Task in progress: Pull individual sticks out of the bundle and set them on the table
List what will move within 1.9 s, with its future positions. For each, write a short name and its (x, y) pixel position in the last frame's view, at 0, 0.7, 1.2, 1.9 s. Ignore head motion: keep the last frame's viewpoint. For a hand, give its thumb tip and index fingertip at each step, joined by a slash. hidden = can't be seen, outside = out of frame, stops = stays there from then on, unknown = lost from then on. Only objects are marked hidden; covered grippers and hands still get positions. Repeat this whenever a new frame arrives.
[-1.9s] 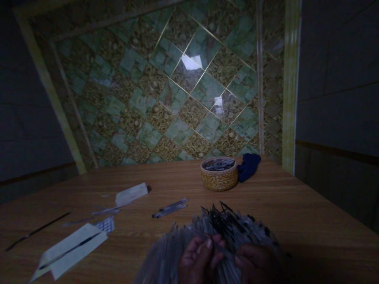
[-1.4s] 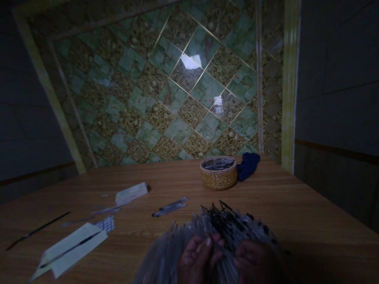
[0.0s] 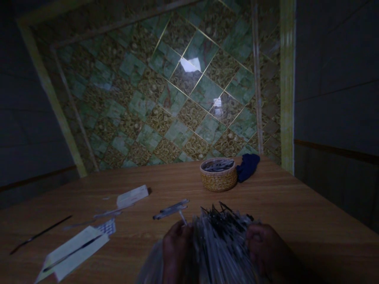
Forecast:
thin dark stick: hidden (219, 234) (194, 214) hidden
left hand: (190, 224)/(189, 223) (212, 230)/(214, 236) (201, 218)/(202, 235) (229, 209)/(226, 207)
right hand: (249, 242)/(248, 245) (240, 253)/(240, 256) (236, 259)/(238, 260) (254, 222)/(258, 229)

